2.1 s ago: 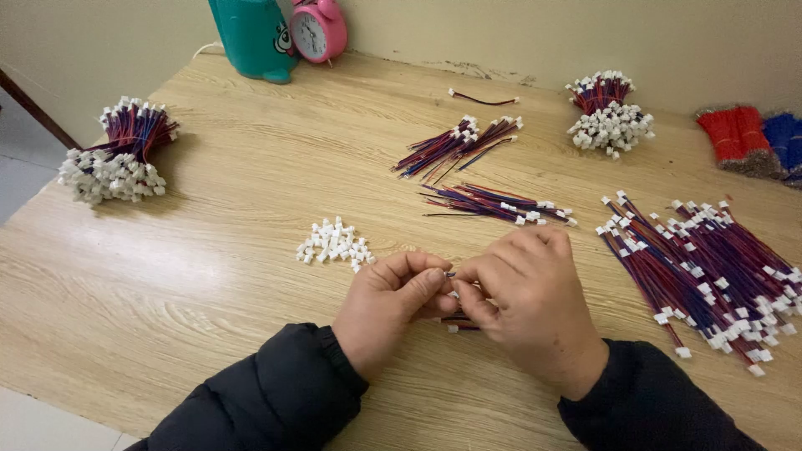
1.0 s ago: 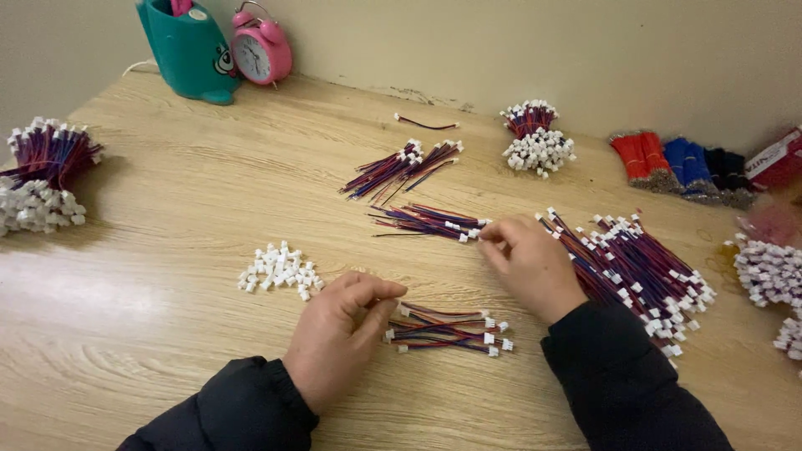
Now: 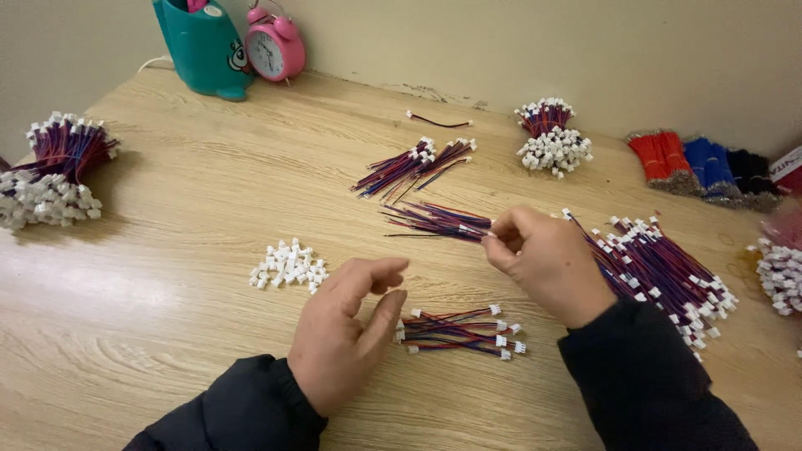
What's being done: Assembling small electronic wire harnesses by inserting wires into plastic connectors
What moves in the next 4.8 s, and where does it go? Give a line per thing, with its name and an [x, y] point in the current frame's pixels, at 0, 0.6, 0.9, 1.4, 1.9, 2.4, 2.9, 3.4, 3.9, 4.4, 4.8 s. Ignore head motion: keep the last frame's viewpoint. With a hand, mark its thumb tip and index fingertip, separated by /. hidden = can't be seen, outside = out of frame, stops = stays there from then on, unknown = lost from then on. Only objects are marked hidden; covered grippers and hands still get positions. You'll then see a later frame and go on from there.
red-blue wire harness with white connectors: [445, 228] [413, 312] [442, 283] [404, 305] [412, 295] [409, 296] [407, 296] [411, 298] [409, 299] [409, 298] [405, 306]
left hand: [396, 294]/[405, 263] [414, 308]/[415, 313] [392, 293]/[389, 311] [405, 307]/[401, 314] [398, 293]/[401, 299] [393, 292]/[394, 294] [388, 289]/[393, 298] [342, 275]/[337, 264] [346, 273]/[336, 275] [385, 296]/[388, 290] [384, 295]/[395, 289]
right hand: [486, 243]/[498, 245] [429, 313]/[435, 315] [503, 282]/[495, 275] [413, 311]/[414, 310] [421, 296]/[431, 311] [420, 295]/[412, 296] [418, 297]/[418, 306] [422, 301]/[424, 311] [421, 302]/[425, 316] [421, 300]/[423, 312] [412, 308]/[418, 323]

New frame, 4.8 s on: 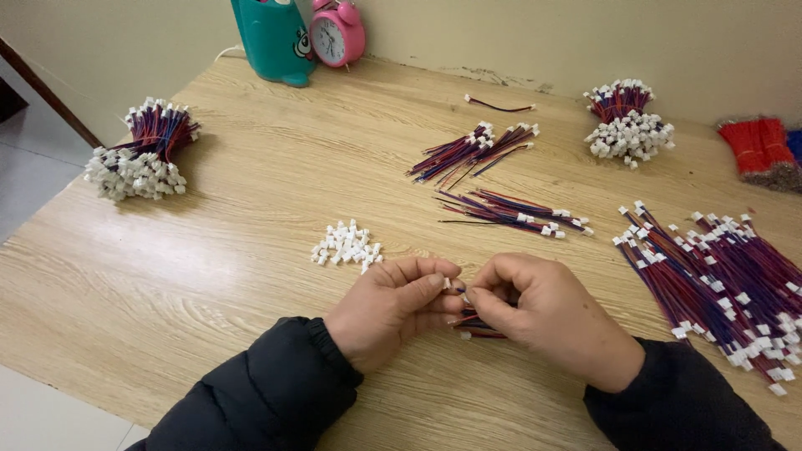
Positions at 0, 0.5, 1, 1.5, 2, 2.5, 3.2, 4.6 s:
left hand: [442, 278]/[452, 273] [439, 278]/[443, 269] [441, 282]/[446, 269] [443, 283]/[450, 275] [447, 283]/[449, 273] [455, 286]/[456, 288] [457, 286]/[455, 291] [445, 281]/[448, 276]

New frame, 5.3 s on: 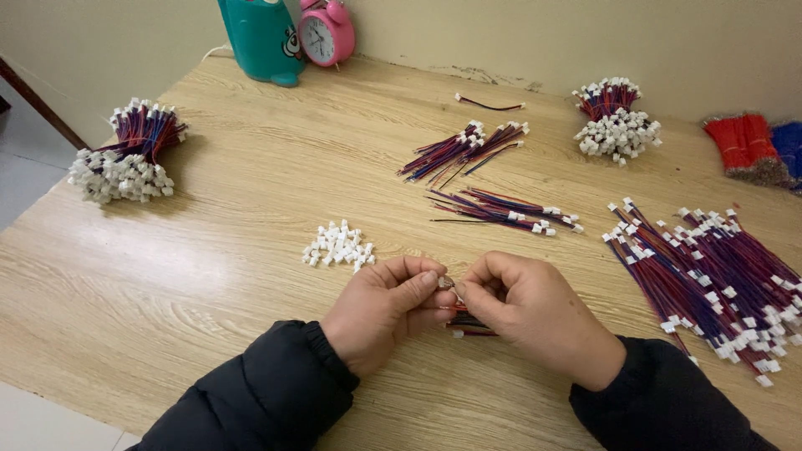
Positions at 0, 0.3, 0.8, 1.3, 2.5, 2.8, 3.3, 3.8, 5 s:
left hand: [434, 278]/[436, 272] [437, 280]/[442, 277] [436, 282]/[438, 271] [437, 281]/[439, 269] [439, 287]/[439, 274] [440, 283]/[450, 281] [441, 284]/[446, 285] stops

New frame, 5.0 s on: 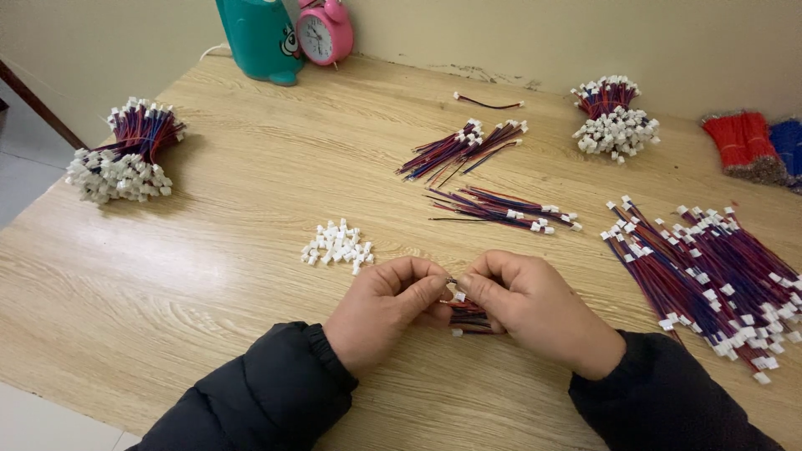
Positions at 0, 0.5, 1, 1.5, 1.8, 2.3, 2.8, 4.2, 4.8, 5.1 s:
left hand: [444, 279]/[444, 288] [438, 279]/[443, 280] [433, 276]/[441, 271] [438, 281]/[445, 276] [440, 284]/[446, 275] [444, 288]/[448, 284] [437, 278]/[440, 276] [431, 274]/[433, 269] stops
right hand: [462, 280]/[469, 301] [462, 280]/[473, 298] [466, 281]/[472, 298] [464, 281]/[469, 298] [463, 285]/[468, 301] [457, 291]/[472, 306] [457, 282]/[454, 295] [455, 285]/[451, 285] [455, 285]/[466, 282] [460, 281]/[470, 282]

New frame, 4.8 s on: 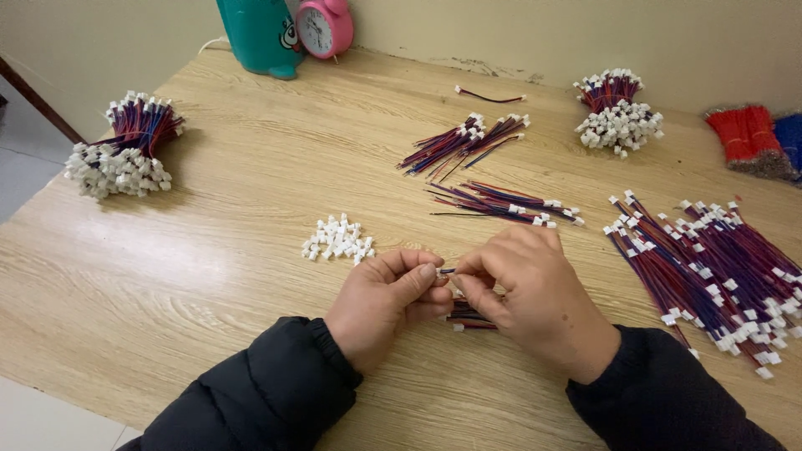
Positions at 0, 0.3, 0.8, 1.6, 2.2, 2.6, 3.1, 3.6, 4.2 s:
red-blue wire harness with white connectors: [454, 272] [455, 272] [455, 273] [489, 281] hidden hidden hidden hidden hidden
red-blue wire harness with one white connector: hidden hidden [484, 216] [484, 216] [493, 219] [503, 216] [473, 261] [472, 280] [483, 269]
small bunch of wire harnesses: [474, 317] [474, 317] [474, 317] [474, 317] [513, 315] [513, 320] [493, 320] stops
left hand: [433, 271]/[436, 266] [433, 272]/[435, 267] [434, 272]/[437, 267] [440, 277]/[442, 278] [488, 330]/[496, 305] [485, 295]/[487, 266] [475, 277]/[472, 232] [471, 282]/[473, 287] [442, 273]/[442, 289]
right hand: [457, 281]/[468, 278] [462, 277]/[472, 278] [460, 276]/[472, 281] [528, 219]/[524, 219] [535, 230]/[541, 225] [552, 226]/[556, 230] [510, 269]/[506, 273] [479, 288]/[477, 282] [511, 254]/[510, 239]

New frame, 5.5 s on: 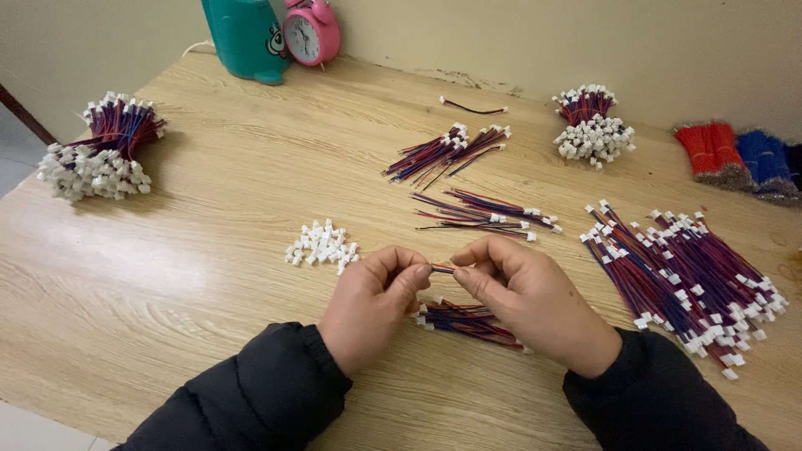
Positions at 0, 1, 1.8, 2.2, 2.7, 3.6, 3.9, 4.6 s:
red-blue wire harness with one white connector: [444, 269] [448, 283] [442, 283] [453, 276] [449, 283] [446, 287] stops
left hand: [425, 268]/[428, 277] [438, 284]/[434, 284] [433, 280]/[433, 291] [365, 227]/[366, 228] [356, 242]/[347, 251] [423, 287]/[428, 282] [436, 292]/[433, 299] [430, 282]/[428, 298]
right hand: [460, 271]/[452, 264] [458, 285]/[462, 296] [448, 283]/[447, 293] [458, 276]/[461, 288] [454, 283]/[462, 295] [452, 288]/[457, 302] stops

